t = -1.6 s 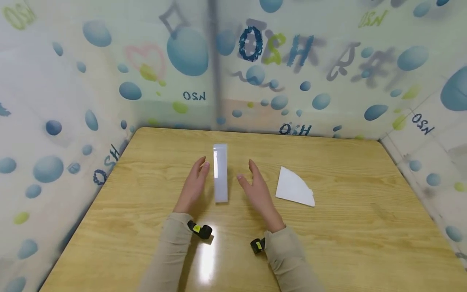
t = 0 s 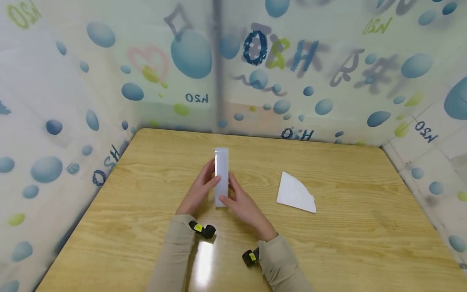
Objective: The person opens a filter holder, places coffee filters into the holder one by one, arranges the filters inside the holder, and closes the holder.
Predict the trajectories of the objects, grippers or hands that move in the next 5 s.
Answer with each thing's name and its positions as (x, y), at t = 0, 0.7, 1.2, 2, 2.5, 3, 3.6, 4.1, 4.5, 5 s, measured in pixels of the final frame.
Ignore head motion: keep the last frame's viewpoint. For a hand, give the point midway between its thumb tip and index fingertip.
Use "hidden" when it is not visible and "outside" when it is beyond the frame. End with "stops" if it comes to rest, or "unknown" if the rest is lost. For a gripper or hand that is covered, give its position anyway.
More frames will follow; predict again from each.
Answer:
left hand: (214, 167) (213, 168) (214, 171) (213, 172) (213, 172) (212, 173) (210, 174) (212, 175) (215, 177) (217, 180)
right hand: (220, 182) (219, 183) (220, 184) (222, 187) (222, 188) (223, 188) (227, 187) (231, 186) stops

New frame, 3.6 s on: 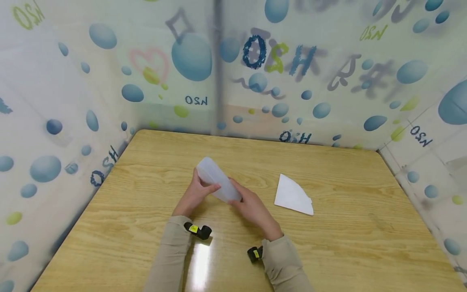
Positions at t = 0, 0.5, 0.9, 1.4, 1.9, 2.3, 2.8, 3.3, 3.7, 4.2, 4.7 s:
left hand: (209, 176) (210, 176) (213, 179) (215, 182) stops

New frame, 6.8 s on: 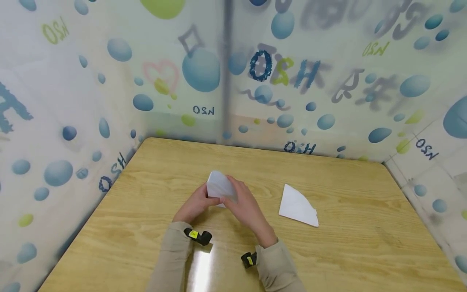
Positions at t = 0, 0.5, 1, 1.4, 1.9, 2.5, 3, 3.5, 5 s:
white filter holder with translucent lid: (220, 187) (220, 188) (221, 188) (222, 188) (224, 189) (226, 191) (229, 192) (233, 194) (242, 196)

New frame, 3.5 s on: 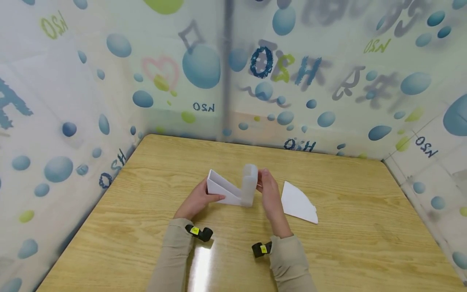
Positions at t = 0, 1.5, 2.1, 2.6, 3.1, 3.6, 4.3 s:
white filter holder with translucent lid: (233, 191) (243, 193) stops
right hand: (255, 171) (273, 173) (276, 173) (278, 174) (281, 175) (283, 175) (290, 173)

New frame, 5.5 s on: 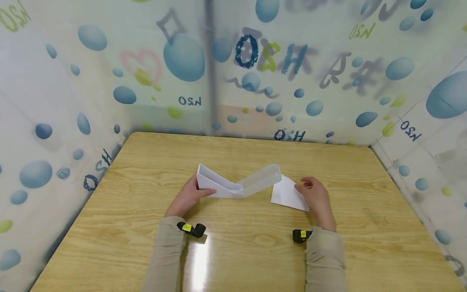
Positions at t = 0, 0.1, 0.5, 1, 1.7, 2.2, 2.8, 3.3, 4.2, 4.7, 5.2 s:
white paper coffee filter: (289, 194) (289, 194) (290, 193) (289, 193) (290, 192) (291, 189) (294, 185) (296, 181) (297, 170) (297, 163) (294, 157)
right hand: (295, 182) (297, 184) (296, 190) (297, 192) (297, 195) (297, 194) (300, 187) (300, 184) (306, 175) (307, 171) (301, 167)

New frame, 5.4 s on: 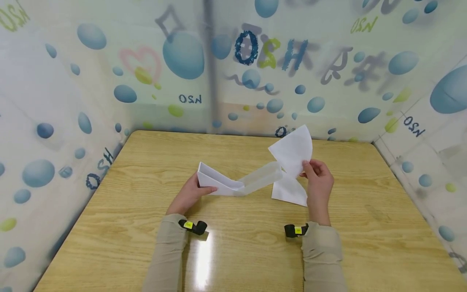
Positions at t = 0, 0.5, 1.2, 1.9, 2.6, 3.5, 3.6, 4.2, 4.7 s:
white paper coffee filter: (293, 151) (288, 147) (278, 140) (266, 142) (246, 150) (232, 165) (231, 166) (224, 170) (220, 174)
right hand: (303, 161) (298, 157) (287, 151) (274, 155) (259, 160) (244, 167) (243, 168) (236, 173) (231, 176)

